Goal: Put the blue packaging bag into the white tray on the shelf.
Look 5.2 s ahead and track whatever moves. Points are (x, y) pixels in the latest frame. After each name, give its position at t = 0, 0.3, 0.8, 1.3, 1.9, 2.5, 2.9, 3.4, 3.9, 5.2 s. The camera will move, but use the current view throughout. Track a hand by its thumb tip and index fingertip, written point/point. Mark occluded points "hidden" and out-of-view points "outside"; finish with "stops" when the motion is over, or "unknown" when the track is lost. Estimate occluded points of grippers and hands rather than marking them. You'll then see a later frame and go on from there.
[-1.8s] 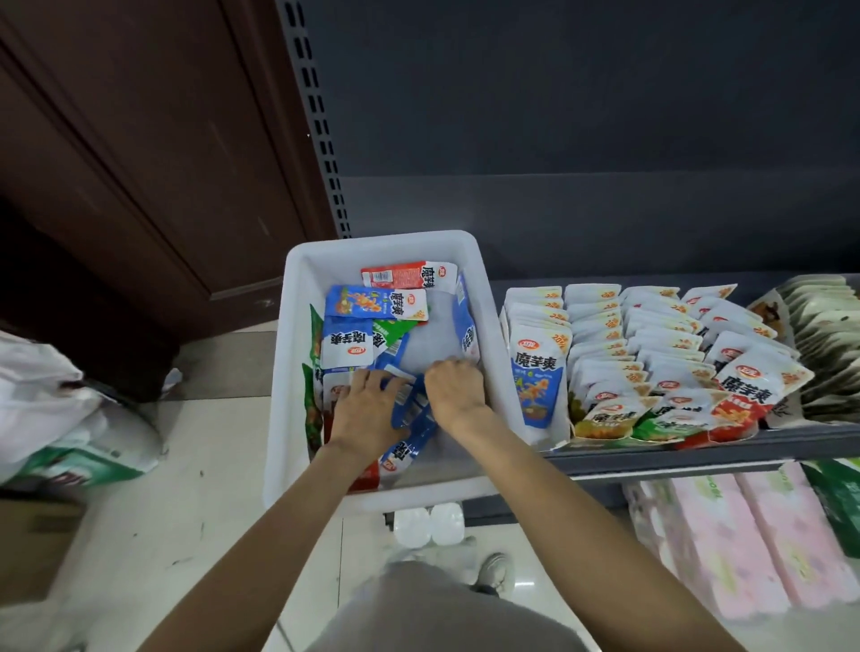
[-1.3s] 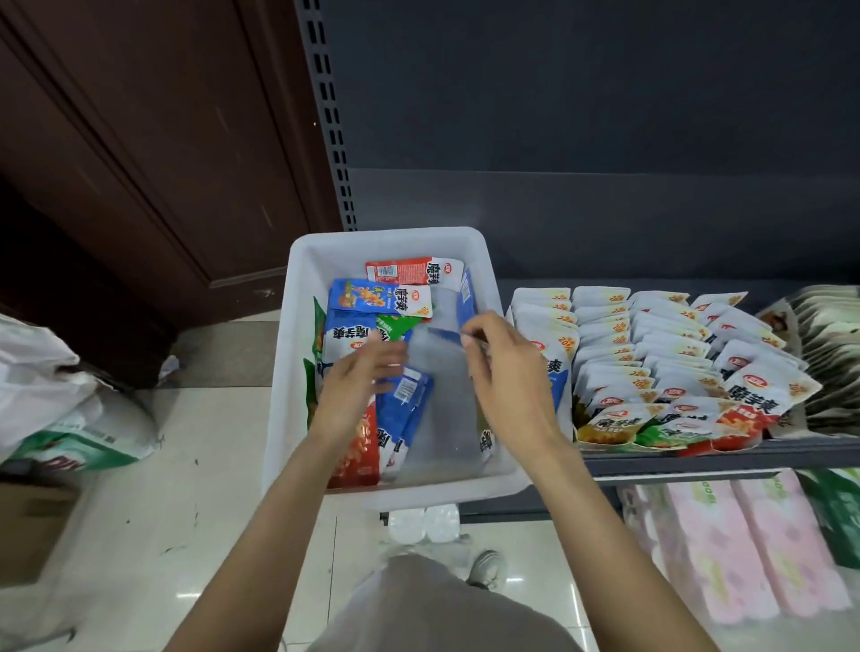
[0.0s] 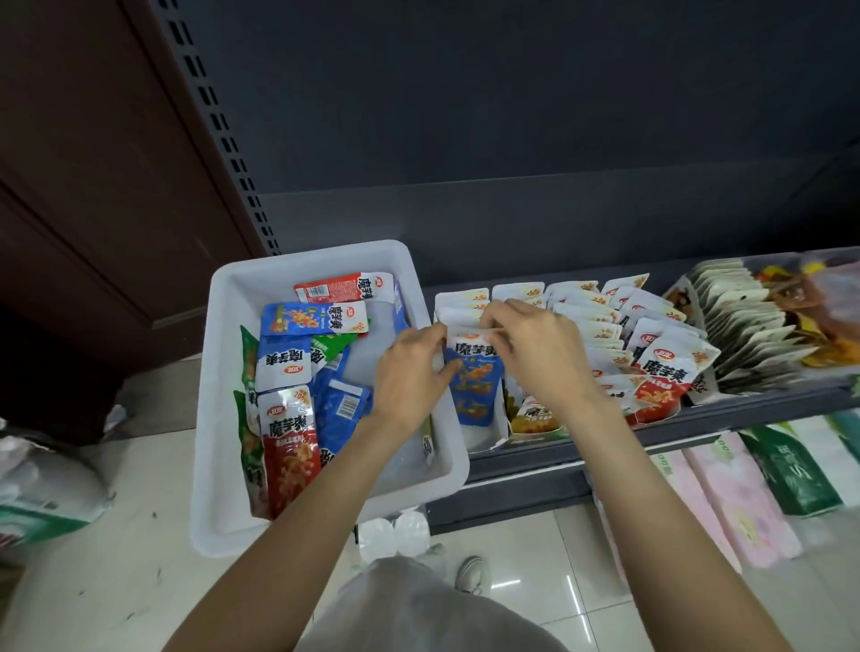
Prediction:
blue snack bag: (343, 414) (343, 414) (334, 422) (333, 417) (367, 340) (481, 373) (471, 375) (466, 389) stops
blue snack bag: hidden hidden hidden (335, 428) (335, 428) (335, 428) (335, 428) (335, 428) (335, 428) (346, 354)
left hand: (459, 354)/(444, 339) (456, 383)/(440, 333) (338, 425)/(322, 376) (326, 383)/(316, 374) (378, 362)/(368, 333) (469, 367)/(453, 356) (445, 345)/(442, 341) (419, 344)/(421, 330) (355, 442)/(340, 395) (353, 349)/(360, 333)
right hand: (498, 332)/(493, 330) (485, 340)/(481, 323) (341, 422)/(353, 375) (380, 363)/(362, 343) (409, 405)/(405, 382) (504, 349)/(501, 330) (489, 337)/(489, 330) (488, 346)/(484, 317) (375, 421)/(353, 366) (381, 427)/(375, 371)

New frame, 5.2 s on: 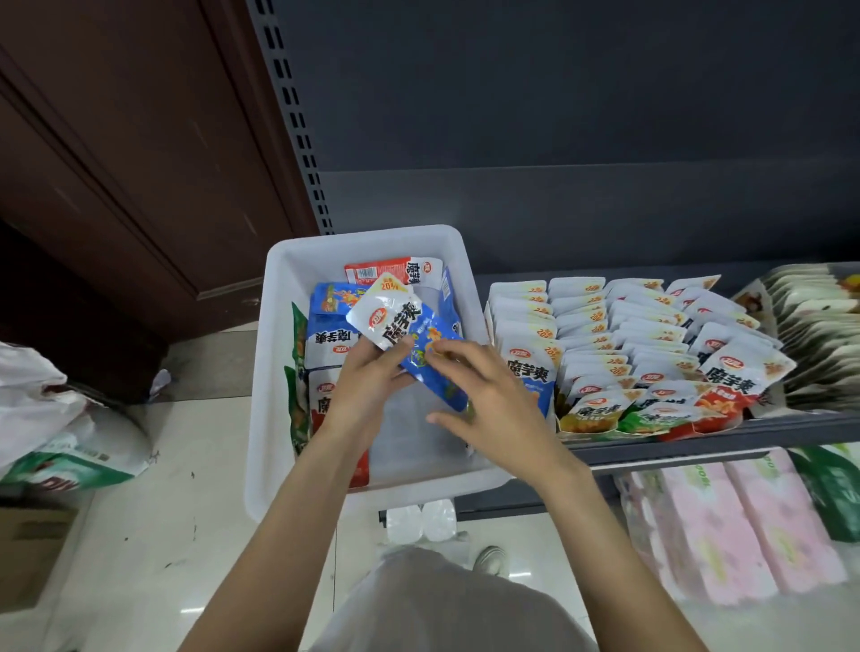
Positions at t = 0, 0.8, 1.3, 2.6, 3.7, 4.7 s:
blue snack bag: (408, 339) (538, 380) (530, 399) (525, 398) (525, 398) hidden
blue snack bag: (341, 298) (341, 298) (341, 298) (352, 314) (559, 366) (523, 377)
left hand: (410, 334)/(417, 319) (521, 370)/(521, 349) (516, 352)/(511, 342) (320, 303)/(311, 305) (546, 373)/(555, 347) (385, 316)/(396, 314)
right hand: (432, 414)/(430, 358) (559, 383)/(572, 383) (568, 369)/(563, 363) (419, 336)/(389, 316) (586, 356)/(601, 325) (492, 361)/(486, 355)

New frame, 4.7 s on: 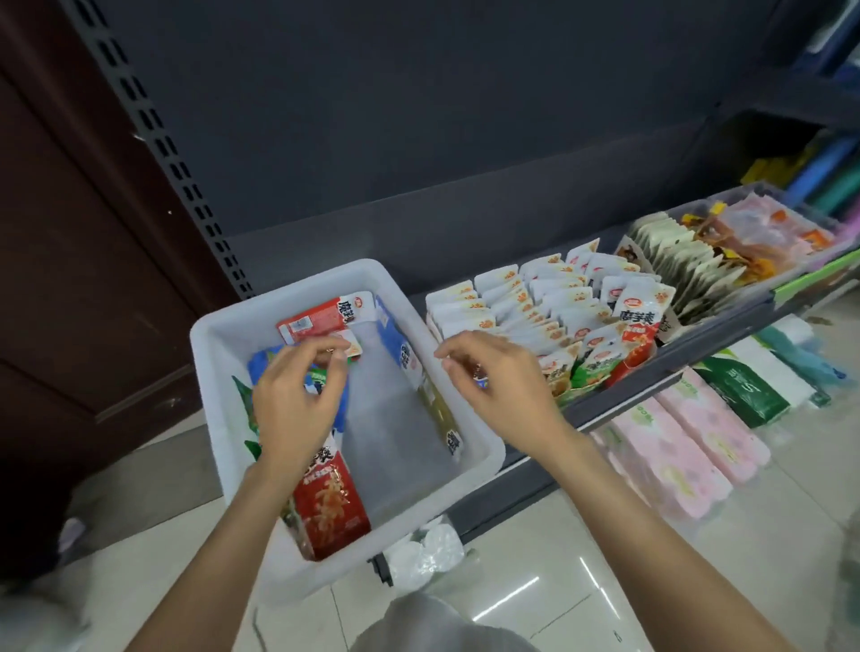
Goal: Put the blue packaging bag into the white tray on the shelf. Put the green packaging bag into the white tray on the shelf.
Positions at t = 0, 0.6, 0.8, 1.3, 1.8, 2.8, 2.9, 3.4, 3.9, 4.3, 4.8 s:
blue snack bag: (302, 356) (302, 356) (319, 365) (344, 371) (490, 334) (485, 384) stops
blue snack bag: (334, 407) (334, 407) (334, 407) (334, 407) (334, 407) (334, 407) (334, 409) (334, 416) (314, 361) (393, 357) (533, 368)
left hand: (339, 349)/(347, 345) (312, 403)/(290, 372) (309, 385)/(291, 355) (341, 342)/(369, 337) (482, 347)/(479, 319) (435, 334)/(433, 321) (368, 348)/(370, 340) (320, 423)/(307, 396) (275, 337)/(285, 349) (366, 319)/(369, 322) (502, 352)/(513, 344)
right hand: (450, 356)/(442, 354) (344, 370)/(305, 340) (344, 369)/(328, 360) (381, 315)/(371, 314) (515, 341)/(534, 308) (502, 348)/(498, 325) (464, 349)/(454, 339) (317, 408)/(323, 388) (343, 331)/(338, 329) (411, 330)/(411, 328) (565, 360)/(569, 372)

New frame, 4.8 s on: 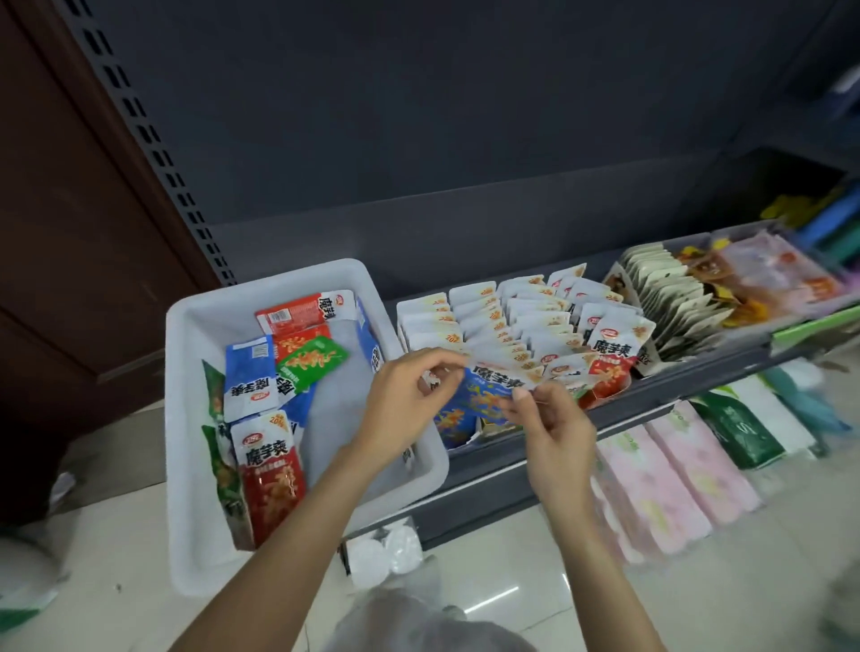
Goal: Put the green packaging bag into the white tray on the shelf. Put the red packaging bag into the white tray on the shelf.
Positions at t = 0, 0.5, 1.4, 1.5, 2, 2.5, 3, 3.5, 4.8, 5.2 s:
blue snack bag: (486, 393) (451, 402) (457, 409) stops
green snack bag: (309, 364) (309, 364) (309, 364) (309, 364) (304, 369) (356, 347) (662, 408) (565, 385) (567, 396) (567, 396)
left hand: (457, 373)/(469, 366) (435, 371)/(434, 363) (296, 419)/(287, 383) (303, 416)/(283, 378) (279, 380)/(250, 369) (349, 351)/(350, 332) (571, 405)/(578, 374) (554, 360)/(562, 352) (452, 349)/(463, 335) (288, 459)/(274, 411)
right hand: (521, 389)/(520, 402) (470, 397)/(467, 402) (343, 382)/(326, 367) (331, 374)/(300, 351) (341, 374)/(335, 368) (369, 399)/(395, 341) (637, 415)/(663, 408) (561, 382)/(569, 364) (593, 393)/(606, 379) (314, 431)/(312, 409)

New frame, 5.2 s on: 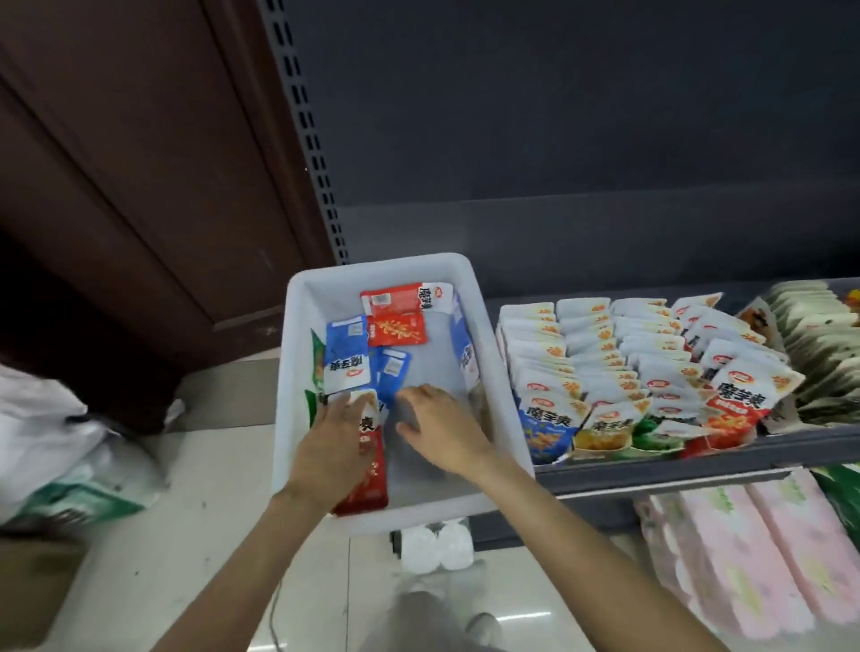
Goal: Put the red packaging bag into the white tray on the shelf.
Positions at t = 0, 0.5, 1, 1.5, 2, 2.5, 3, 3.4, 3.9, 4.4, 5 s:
red snack bag: (360, 450) (387, 423) (585, 370) outside (764, 410) (737, 412) stops
red snack bag: (407, 298) (407, 298) (407, 298) (407, 298) (407, 298) (407, 298) (407, 298) (417, 298) (372, 337) (516, 379) outside
left hand: (370, 437)/(363, 390) (383, 420)/(357, 376) (565, 406)/(564, 366) (763, 382)/(773, 344) (753, 367)/(749, 350) (716, 368)/(704, 358) (367, 391)/(348, 359) (374, 372)/(357, 349) (326, 304)/(342, 315) (496, 386)/(496, 357) (766, 410)/(763, 380)
right hand: (399, 417)/(398, 395) (406, 395)/(408, 404) (645, 339)/(624, 336) outside (769, 385)/(774, 376) (840, 349)/(823, 342) (408, 350)/(394, 326) (415, 302)/(412, 279) (413, 322)/(403, 313) (578, 339)/(587, 303) outside

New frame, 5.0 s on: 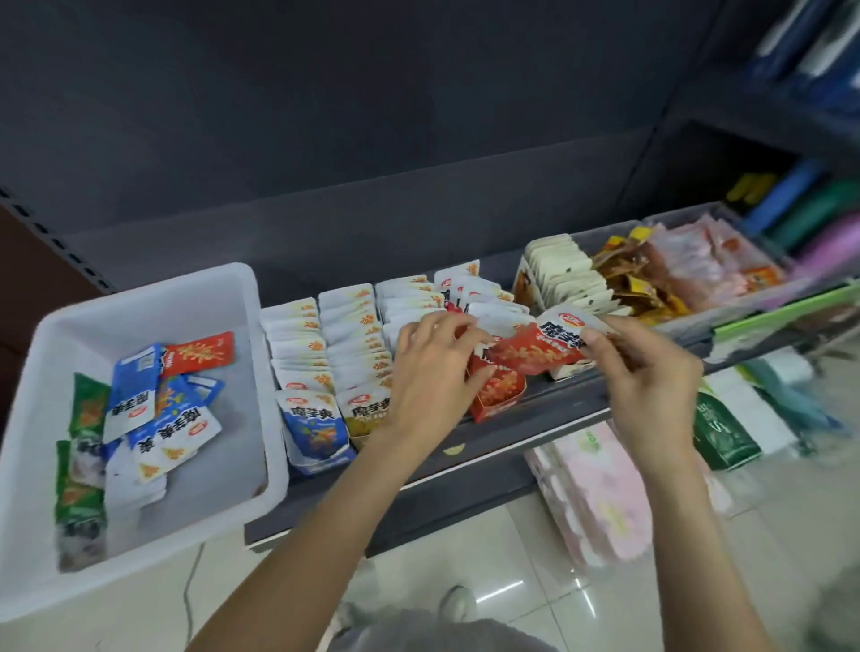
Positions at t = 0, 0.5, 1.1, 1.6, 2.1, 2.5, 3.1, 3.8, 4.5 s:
red snack bag: (548, 341) (503, 362) (499, 375) (499, 375) (499, 375) (499, 375) (499, 375) (499, 375) hidden
red snack bag: (196, 355) (196, 355) (196, 355) (196, 355) (181, 359) (123, 368) (450, 377) (527, 361) (508, 366)
left hand: (491, 365)/(488, 338) (472, 356)/(462, 336) (160, 418)/(154, 407) (185, 424)/(160, 380) (154, 385)/(155, 385) (113, 379)/(119, 361) (397, 378)/(397, 347) (476, 341)/(496, 333) (441, 321)/(448, 307)
right hand: (584, 328)/(578, 322) (515, 358)/(517, 345) (243, 384)/(229, 361) (190, 371)/(190, 344) (180, 357)/(190, 352) (124, 407)/(142, 388) (450, 367)/(467, 343) (543, 349)/(545, 342) (525, 351)/(543, 343)

